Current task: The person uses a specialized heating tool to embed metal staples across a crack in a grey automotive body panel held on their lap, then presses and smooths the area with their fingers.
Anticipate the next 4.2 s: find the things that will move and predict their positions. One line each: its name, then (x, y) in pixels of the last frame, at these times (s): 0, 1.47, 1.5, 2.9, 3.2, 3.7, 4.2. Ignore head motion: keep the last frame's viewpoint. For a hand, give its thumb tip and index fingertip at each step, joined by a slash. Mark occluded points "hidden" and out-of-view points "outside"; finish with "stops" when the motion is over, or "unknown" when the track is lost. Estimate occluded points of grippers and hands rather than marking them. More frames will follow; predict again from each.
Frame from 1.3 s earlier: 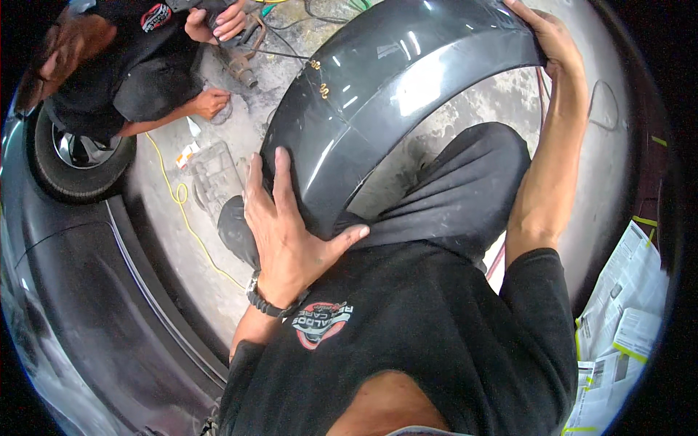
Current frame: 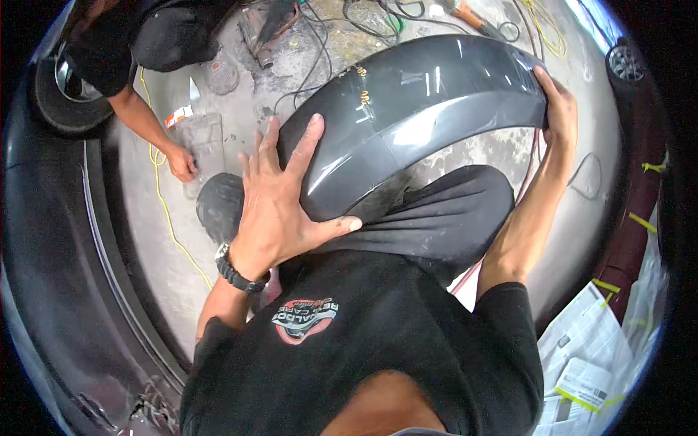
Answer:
curved dark grey car body panel: (406, 107) (404, 98) (405, 97) (398, 91) stops
left hand: (343, 216)/(315, 118) (355, 186)/(288, 104) (355, 186)/(288, 105) (348, 184)/(385, 149) (343, 183)/(382, 150) (347, 182)/(381, 148) (346, 183)/(378, 145)
right hand: (533, 66)/(528, 75) (524, 52)/(520, 62) (523, 51)/(519, 62) (519, 53)/(515, 66) stops

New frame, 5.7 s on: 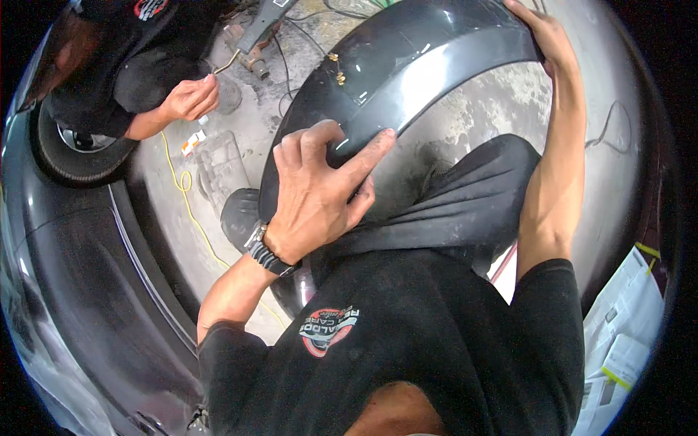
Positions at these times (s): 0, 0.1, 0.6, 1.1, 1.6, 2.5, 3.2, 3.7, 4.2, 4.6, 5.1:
right hand: (508, 4)/(512, 21) outside/(507, 15) outside/(510, 16) outside/(509, 16) outside/(510, 11) (503, 1)/(506, 17) (507, 3)/(508, 18) (507, 4)/(508, 19) outside/(507, 12) outside/(502, 13) outside/(496, 8)

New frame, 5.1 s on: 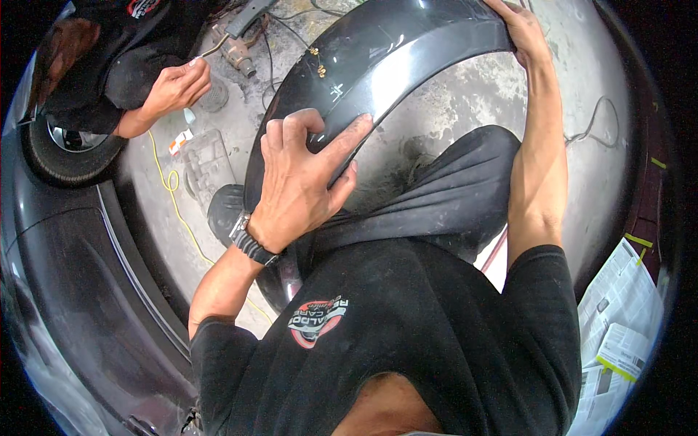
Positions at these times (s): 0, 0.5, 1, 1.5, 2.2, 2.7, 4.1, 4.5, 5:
curved dark grey car body panel: (370, 65) (372, 66) (373, 64) (371, 64) (375, 67) (385, 71) (381, 73) (385, 72) (386, 69)
right hand: outside/(480, 6) outside/(484, 11) outside/(480, 4) outside/(482, 7) outside/(486, 5) (496, 2)/(494, 8) stops

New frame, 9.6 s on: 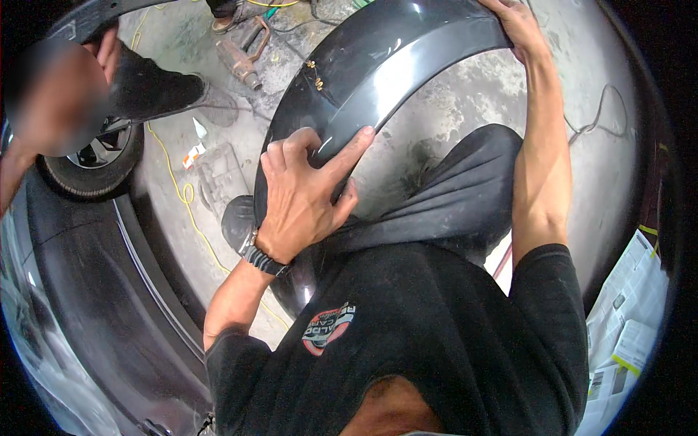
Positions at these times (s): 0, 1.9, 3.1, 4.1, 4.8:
curved dark grey car body panel: (369, 70) (374, 72) (385, 75) (388, 77) (392, 76)
left hand: (344, 182)/(370, 136) (334, 192)/(300, 120) (306, 216)/(350, 262) (289, 210)/(334, 258) (316, 204)/(357, 252)
right hand: outside/(478, 7) outside outside stops

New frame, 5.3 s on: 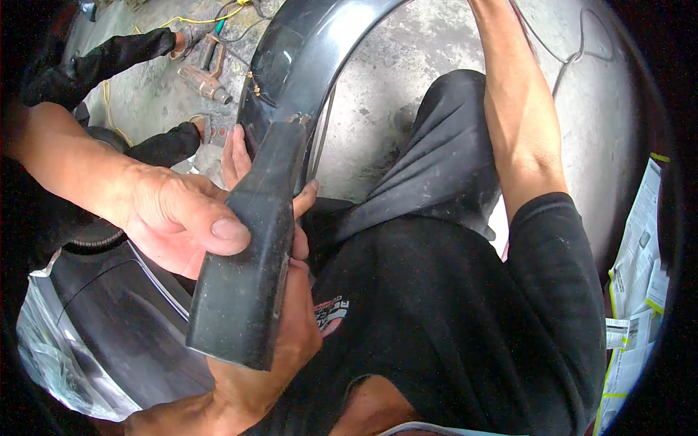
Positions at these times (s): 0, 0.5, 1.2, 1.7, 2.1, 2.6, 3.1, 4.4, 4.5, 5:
left hand: (212, 210)/(271, 246) (207, 207)/(270, 245) (228, 200)/(302, 234) (211, 257)/(285, 286) unknown

